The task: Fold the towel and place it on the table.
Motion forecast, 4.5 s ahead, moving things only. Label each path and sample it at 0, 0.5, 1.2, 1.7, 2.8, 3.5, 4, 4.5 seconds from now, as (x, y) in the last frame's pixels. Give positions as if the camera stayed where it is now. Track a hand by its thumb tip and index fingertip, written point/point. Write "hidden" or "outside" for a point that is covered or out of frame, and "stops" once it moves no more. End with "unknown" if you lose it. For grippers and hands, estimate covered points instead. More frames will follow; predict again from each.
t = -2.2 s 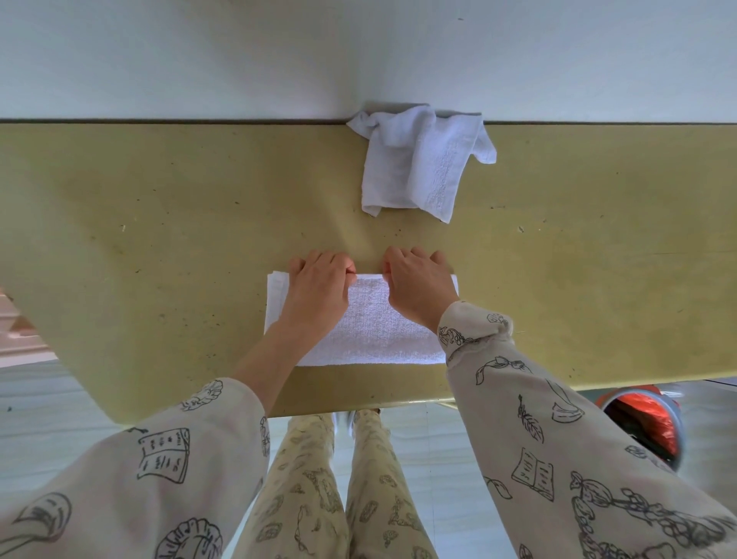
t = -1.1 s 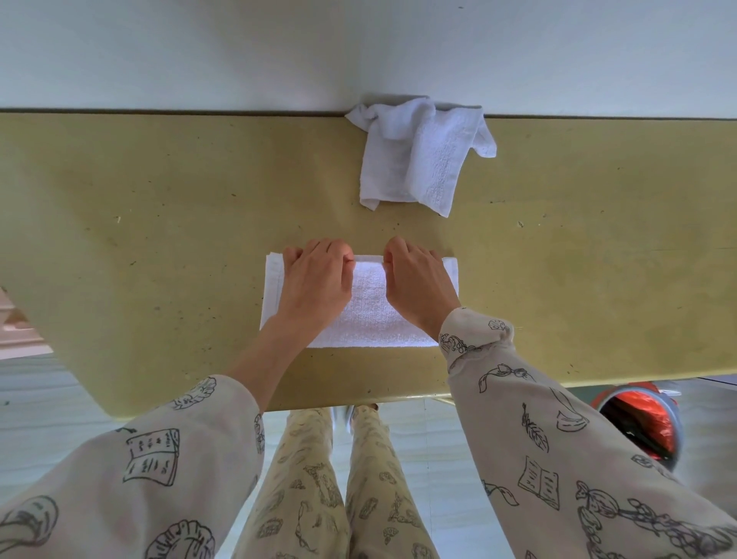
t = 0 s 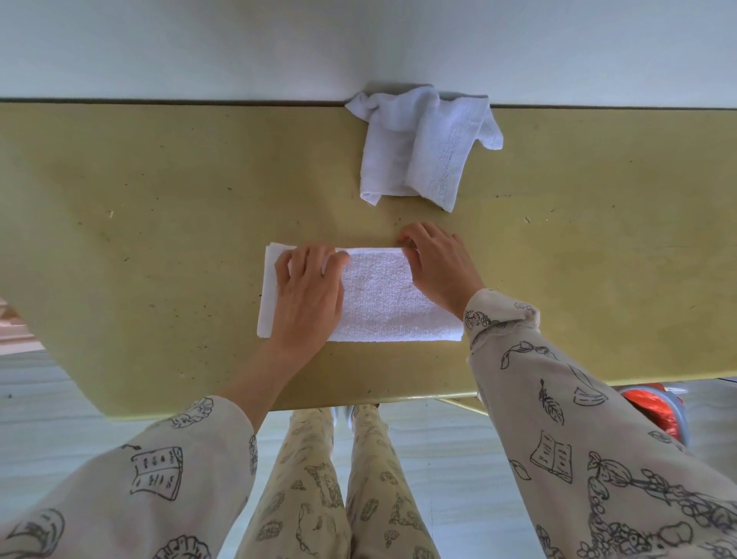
white terry towel: (364, 294) (365, 293) (368, 291) (369, 291) (369, 289) (382, 291) (416, 281) (431, 289)
left hand: (327, 275)/(338, 259) (347, 286)/(351, 254) (361, 290)/(362, 255) (319, 260)/(326, 235) (293, 277)/(264, 282) (312, 241)/(318, 253) (469, 273)/(465, 281) (416, 335)/(400, 289)
right hand: (407, 242)/(403, 241) (423, 246)/(425, 239) (460, 244)/(446, 230) (459, 244)/(451, 231) (404, 282)/(417, 246) (443, 271)/(436, 244) (478, 289)/(460, 288) (469, 285)/(467, 290)

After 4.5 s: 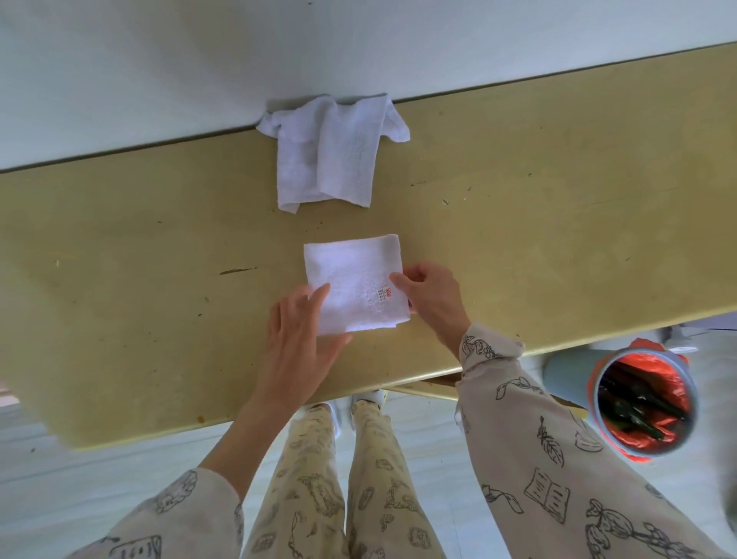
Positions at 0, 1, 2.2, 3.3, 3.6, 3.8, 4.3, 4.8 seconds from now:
white terry towel: (356, 284) (349, 281) (342, 282) outside outside hidden hidden hidden
left hand: (346, 329)/(325, 288) (303, 324)/(321, 268) (330, 305)/(324, 265) outside outside outside unknown
right hand: (393, 273)/(393, 278) (385, 286)/(386, 284) (361, 290)/(370, 253) outside/(193, 549) outside unknown

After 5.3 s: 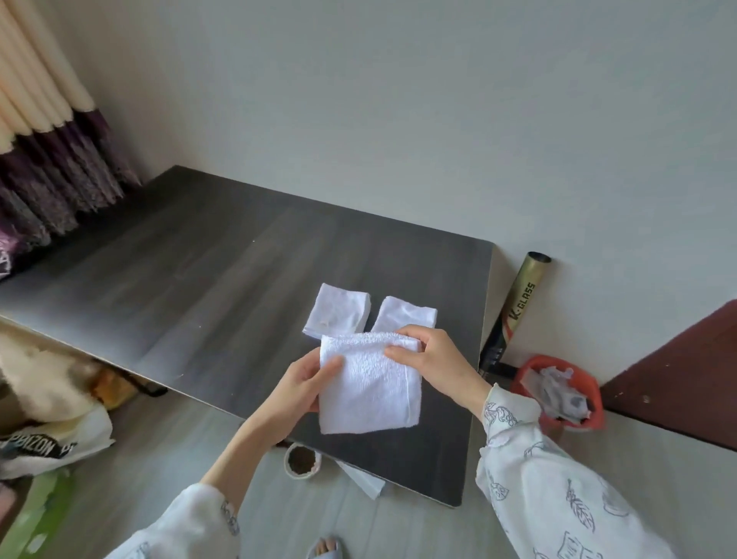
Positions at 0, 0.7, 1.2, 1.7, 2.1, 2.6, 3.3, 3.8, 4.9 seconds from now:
white terry towel: (370, 382) (339, 301) (338, 307) (335, 308) (335, 308) hidden hidden hidden hidden
left hand: (343, 356)/(356, 350) (323, 289)/(310, 298) (319, 295)/(314, 302) (321, 270)/(318, 270) (520, 345)/(530, 346) unknown
right hand: (380, 349)/(385, 352) (362, 296)/(360, 301) (364, 301)/(365, 305) (378, 291)/(384, 296) (579, 378)/(581, 377) unknown

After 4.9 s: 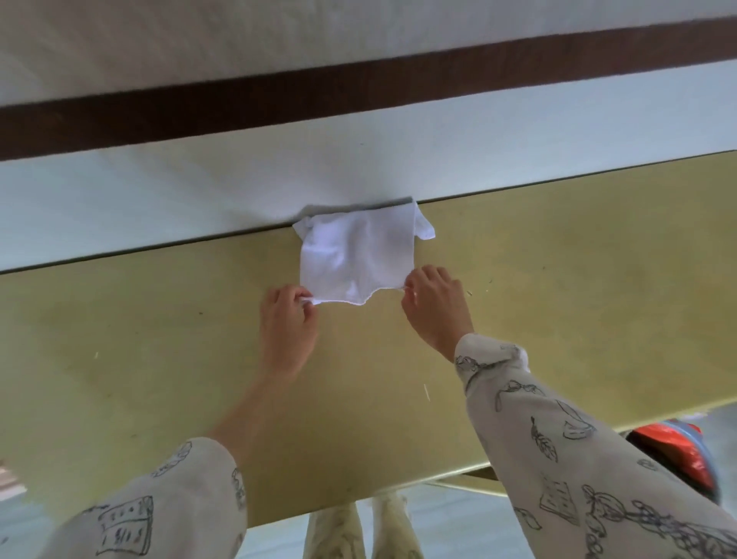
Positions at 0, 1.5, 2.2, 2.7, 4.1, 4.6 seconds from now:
white terry towel: (358, 254) (354, 396) (352, 369) (349, 366) stops
left hand: (303, 301)/(307, 294) (260, 428)/(266, 426) (262, 340)/(265, 338) (260, 336)/(256, 338) (324, 313)/(328, 317) (323, 369)/(327, 342)
right hand: (414, 289)/(411, 289) (450, 384)/(450, 383) (422, 312)/(418, 310) (420, 305)/(424, 300) (367, 305)/(373, 305) (356, 357)/(353, 332)

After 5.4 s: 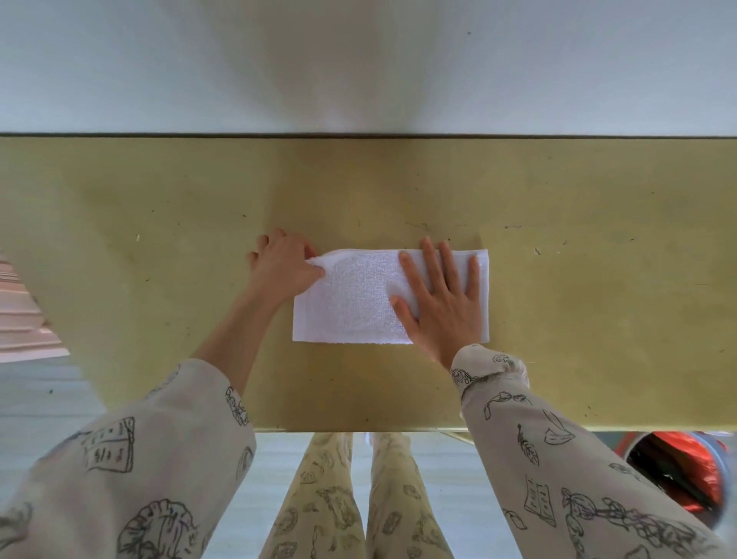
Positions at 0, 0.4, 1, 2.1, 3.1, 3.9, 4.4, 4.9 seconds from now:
white terry towel: (389, 296) (390, 296) (435, 297) stops
left hand: (317, 266)/(312, 253) (313, 259)/(310, 265) (422, 234)/(411, 237) (415, 321)/(414, 287) (387, 316)/(413, 265) (424, 244)/(398, 250) (433, 290)/(423, 254) (434, 301)/(421, 264)
right hand: (396, 295)/(407, 254) (397, 295)/(406, 254) (490, 286)/(475, 274) (477, 275)/(473, 279) (452, 303)/(461, 267) (450, 303)/(460, 266) (485, 282)/(480, 262) (481, 271)/(479, 275)

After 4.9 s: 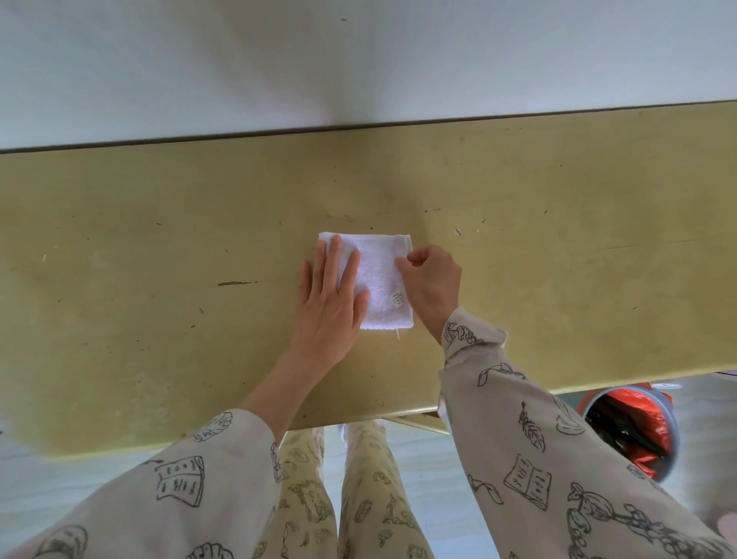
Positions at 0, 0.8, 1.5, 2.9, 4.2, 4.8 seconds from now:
white terry towel: (367, 281) (369, 280) (369, 281) outside hidden hidden
left hand: (362, 290)/(349, 256) (369, 292)/(362, 257) (365, 293)/(360, 253) outside unknown
right hand: (405, 256)/(405, 260) (414, 254)/(413, 258) (395, 283)/(401, 246) outside unknown

